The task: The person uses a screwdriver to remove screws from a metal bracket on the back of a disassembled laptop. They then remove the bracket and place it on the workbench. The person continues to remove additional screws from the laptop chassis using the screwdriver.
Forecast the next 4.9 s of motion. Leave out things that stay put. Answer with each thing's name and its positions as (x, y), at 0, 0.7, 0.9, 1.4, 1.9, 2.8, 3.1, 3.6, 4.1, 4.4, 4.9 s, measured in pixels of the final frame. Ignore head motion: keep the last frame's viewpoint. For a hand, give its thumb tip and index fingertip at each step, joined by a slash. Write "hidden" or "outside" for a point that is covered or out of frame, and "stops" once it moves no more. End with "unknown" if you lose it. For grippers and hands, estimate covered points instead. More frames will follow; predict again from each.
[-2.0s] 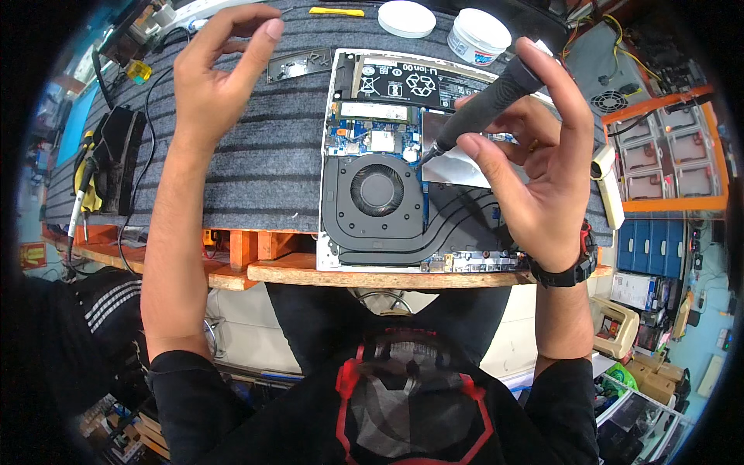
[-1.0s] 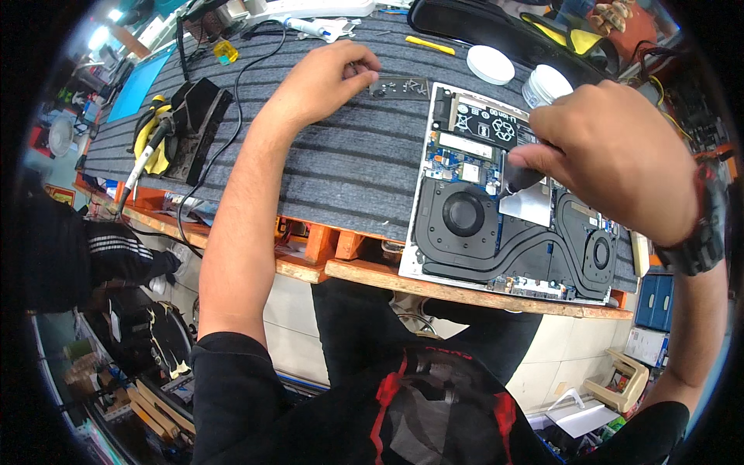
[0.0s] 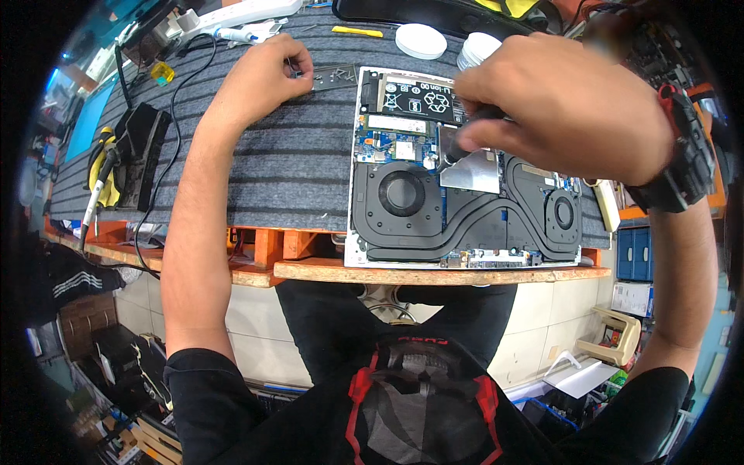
black-handled screwdriver: (471, 130) (469, 112) (469, 106) (466, 86) (467, 81) (482, 97) (463, 128) (463, 118) (433, 124) (412, 128) (383, 137)
tiny screw: hidden hidden hidden hidden hidden (349, 88) (363, 163) (386, 156) (370, 164) (365, 160) hidden
left hand: (306, 77)/(302, 69) (290, 71)/(292, 65) (302, 76)/(303, 67) (290, 71)/(290, 67) (278, 54)/(286, 55) (308, 44)/(355, 44) (266, 4)/(319, 7) (266, 3)/(314, 11) (258, 14)/(310, 18) stops
right hand: (496, 139)/(484, 111) (473, 140)/(468, 123) (465, 145)/(460, 114) (458, 111)/(469, 79) (463, 105)/(473, 72) (498, 116)/(494, 71) (489, 147)/(475, 103) (479, 131)/(469, 95) (449, 134)/(432, 105) (436, 137)/(409, 111) (406, 114)/(406, 89)

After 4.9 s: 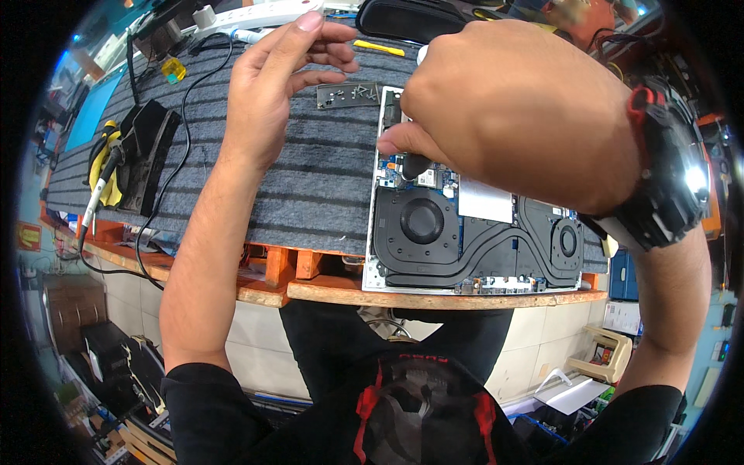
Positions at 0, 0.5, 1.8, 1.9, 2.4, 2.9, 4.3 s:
black-handled screwdriver: (415, 165) (422, 168) (412, 167) (435, 149) (421, 146) (518, 103) (528, 104)
left hand: (302, 20)/(344, 34) (312, 21)/(351, 34) (323, 80)/(322, 72) (333, 84)/(332, 77) (327, 95)/(322, 92) (341, 77)/(338, 72) (327, 52)/(343, 50)
right hand: (441, 145)/(441, 118) (425, 151)/(453, 130) (448, 154)/(451, 128) (445, 163)/(449, 132) (483, 151)/(495, 146) (538, 121)/(539, 92) (540, 138)/(546, 98)

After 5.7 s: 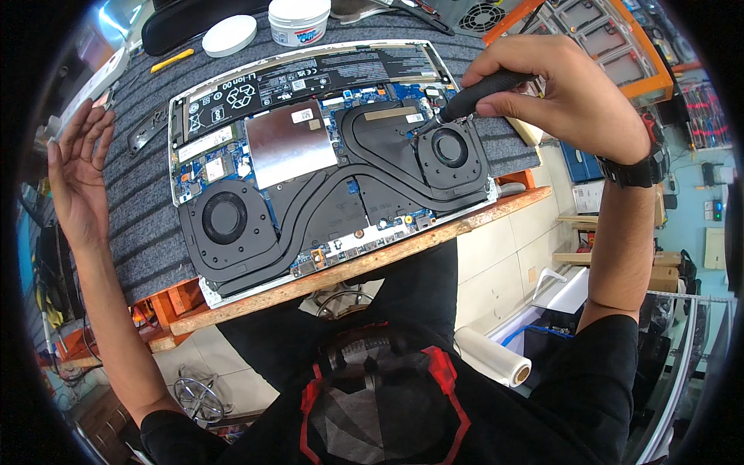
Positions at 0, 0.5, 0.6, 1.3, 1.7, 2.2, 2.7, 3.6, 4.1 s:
black-handled screwdriver: (479, 93) (441, 110) (452, 94) (463, 98) (448, 90) (427, 4) (99, 75) (131, 56) (528, 66)
tiny screw: hidden hidden hidden hidden hidden hidden (88, 122) (91, 114) (436, 86)
left hand: (56, 146)/(88, 106) (71, 136)/(100, 106) (106, 116)/(118, 102) (139, 140)/(136, 139) (135, 146)/(132, 142) (114, 129)/(112, 125) (80, 141)/(89, 111) (79, 136)/(81, 105) (120, 132)/(118, 112)
right hand: (490, 110)/(475, 82) (464, 97)/(471, 77) (450, 83)/(476, 65) (492, 105)/(482, 72) (461, 99)/(458, 75) (444, 17)/outside (103, 74)/(123, 31) (138, 45)/(160, 30) (536, 78)/(524, 47)

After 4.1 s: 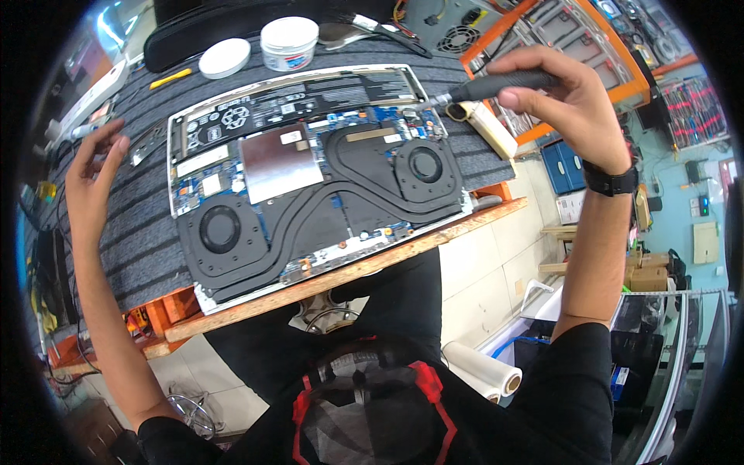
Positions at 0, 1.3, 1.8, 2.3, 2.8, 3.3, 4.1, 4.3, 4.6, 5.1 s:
black-handled screwdriver: (491, 86) (493, 108) (483, 112) (469, 114) (468, 120) (469, 118) (469, 120) (466, 121) (469, 114) (472, 112)
tiny screw: (408, 109) (443, 132) (437, 133) (431, 138) (438, 136) (444, 132) (432, 141) stops
left hand: (119, 145)/(118, 126) (102, 166)/(102, 151) (100, 170)/(99, 155) (103, 167)/(103, 153) (101, 164)/(102, 149) (99, 163)/(101, 149) (114, 151)/(115, 137) stops
right hand: (498, 96)/(488, 68) (504, 120)/(497, 97) (494, 119)/(484, 98) (497, 116)/(491, 99) (481, 110)/(484, 91) (506, 113)/(512, 100) (487, 109)/(479, 85) (489, 106)/(492, 89) (493, 114)/(493, 94) (486, 116)/(489, 98)

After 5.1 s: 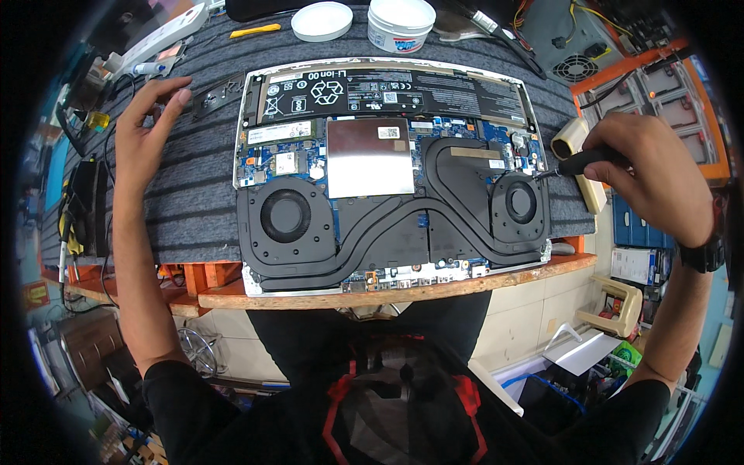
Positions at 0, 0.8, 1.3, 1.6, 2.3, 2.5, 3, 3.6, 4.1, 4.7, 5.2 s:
black-handled screwdriver: (584, 162) (627, 113) (635, 92) (628, 97) (627, 109) (624, 97) (626, 98) (628, 98) (619, 90) (609, 76) (449, 5)
left hand: (183, 97)/(186, 81) (185, 97)/(186, 76) (191, 89)/(186, 74) (186, 90)/(184, 76) (209, 103)/(208, 91) (208, 103)/(205, 95) (208, 106)/(206, 98) (209, 110)/(207, 97) (194, 163)/(190, 147) (193, 109)/(191, 103) (189, 99)/(204, 69)
right hand: (597, 171)/(605, 153) (642, 138)/(631, 107) (650, 101)/(631, 72) (642, 100)/(628, 77) (644, 112)/(634, 90) (637, 99)/(631, 70) (639, 99)/(632, 68) (639, 99)/(633, 70) (638, 94)/(637, 62) (629, 81)/(629, 53) unknown

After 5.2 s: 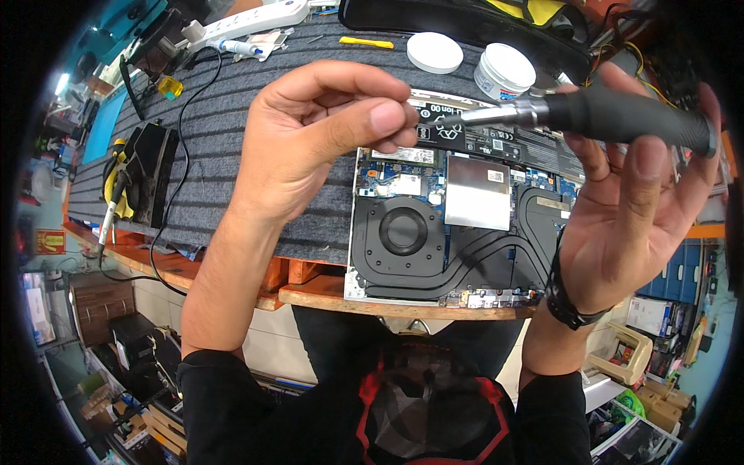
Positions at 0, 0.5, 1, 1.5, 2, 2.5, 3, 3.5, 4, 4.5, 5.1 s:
black-handled screwdriver: (591, 115) (575, 81) (574, 94) (569, 108) (453, 249) (399, 276) (376, 287) (367, 279) (380, 287) (368, 290) (349, 297)
tiny screw: (416, 114) (392, 87) (395, 103) (427, 129) (352, 283) (336, 293) (325, 297) (323, 298) (332, 297) (328, 299) (320, 303)
left hand: (383, 109)/(391, 84) (353, 102)/(384, 87) (357, 98)/(389, 87) (404, 128)/(420, 123) (334, 16)/(389, 46) (294, 23)/(378, 37) (287, 21)/(372, 39) (295, 1)/(363, 22) (323, 141)/(325, 133) (322, 157)/(325, 148) (324, 138)/(331, 128)

